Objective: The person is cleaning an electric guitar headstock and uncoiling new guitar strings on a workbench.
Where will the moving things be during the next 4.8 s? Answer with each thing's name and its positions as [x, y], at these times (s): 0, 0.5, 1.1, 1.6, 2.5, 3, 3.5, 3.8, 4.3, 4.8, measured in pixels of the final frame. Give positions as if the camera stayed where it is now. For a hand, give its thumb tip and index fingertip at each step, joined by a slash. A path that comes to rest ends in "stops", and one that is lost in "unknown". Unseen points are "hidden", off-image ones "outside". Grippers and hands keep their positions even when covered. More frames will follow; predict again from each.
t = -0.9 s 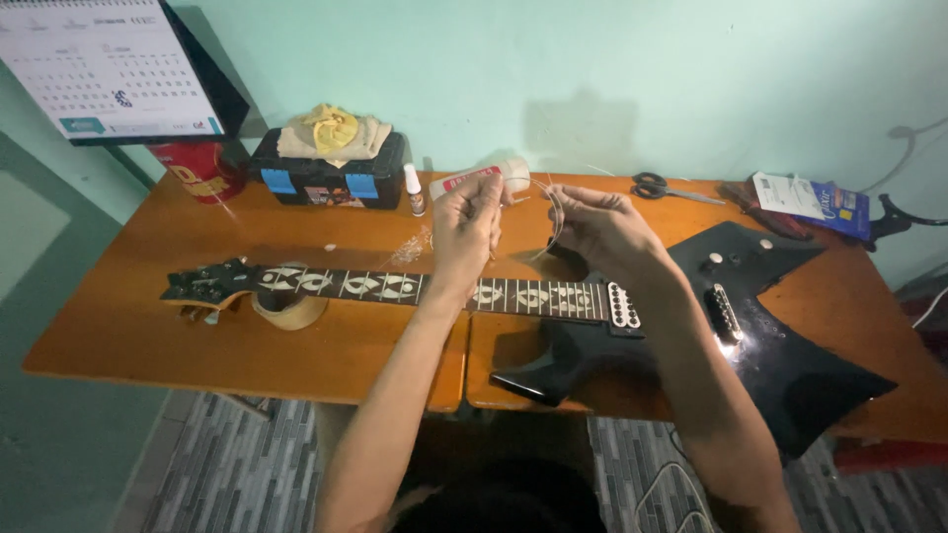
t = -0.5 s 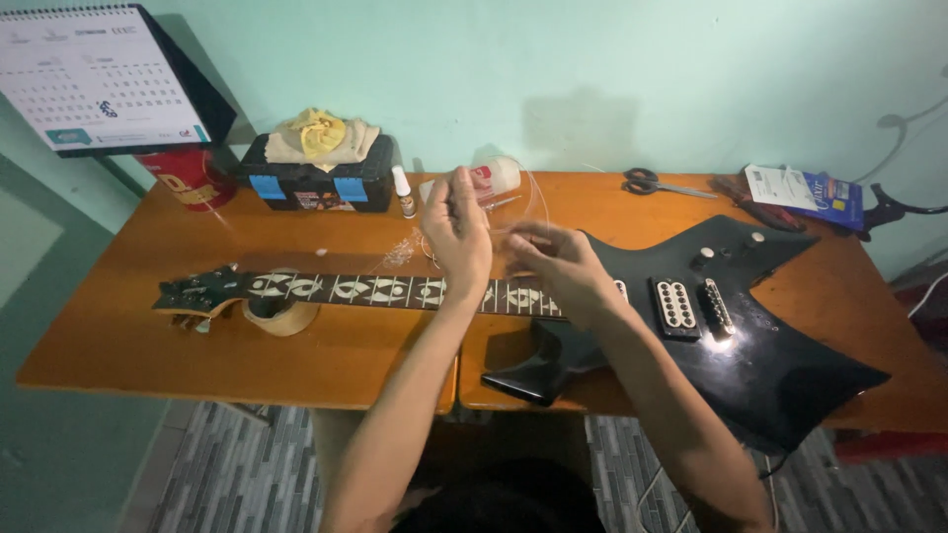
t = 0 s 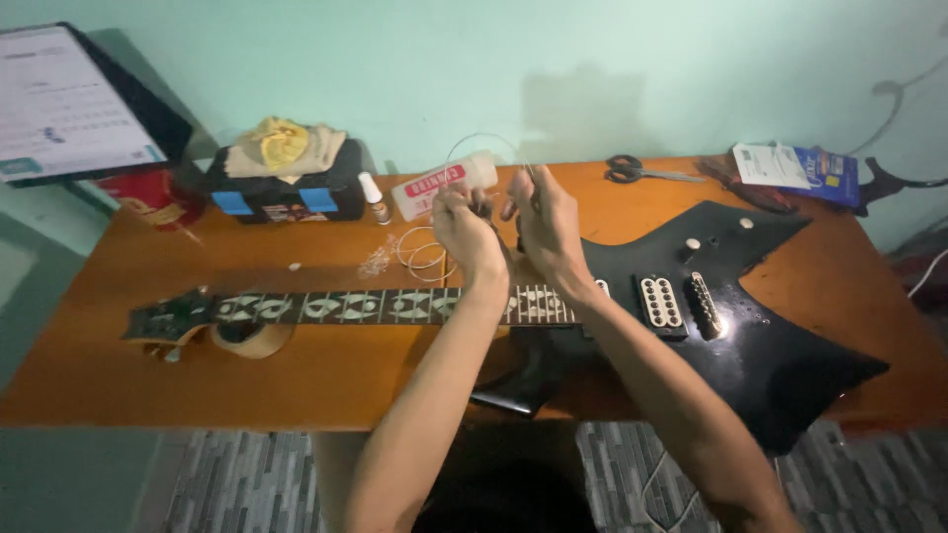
thin loosely coiled guitar string: [486, 154] [564, 178] [599, 190] [583, 206] stops
left hand: [446, 194]/[464, 197] [529, 202]/[500, 193] [396, 248]/[408, 239] [379, 284]/[387, 279] [389, 283]/[391, 290] [388, 281]/[388, 294] [391, 283]/[390, 290] [389, 283]/[390, 291] [388, 281]/[389, 293] [388, 282]/[386, 299]
right hand: [521, 174]/[512, 192] [607, 163]/[601, 177] [599, 209]/[607, 199] [591, 276]/[584, 257] [548, 285]/[544, 280] [549, 276]/[549, 277] stops

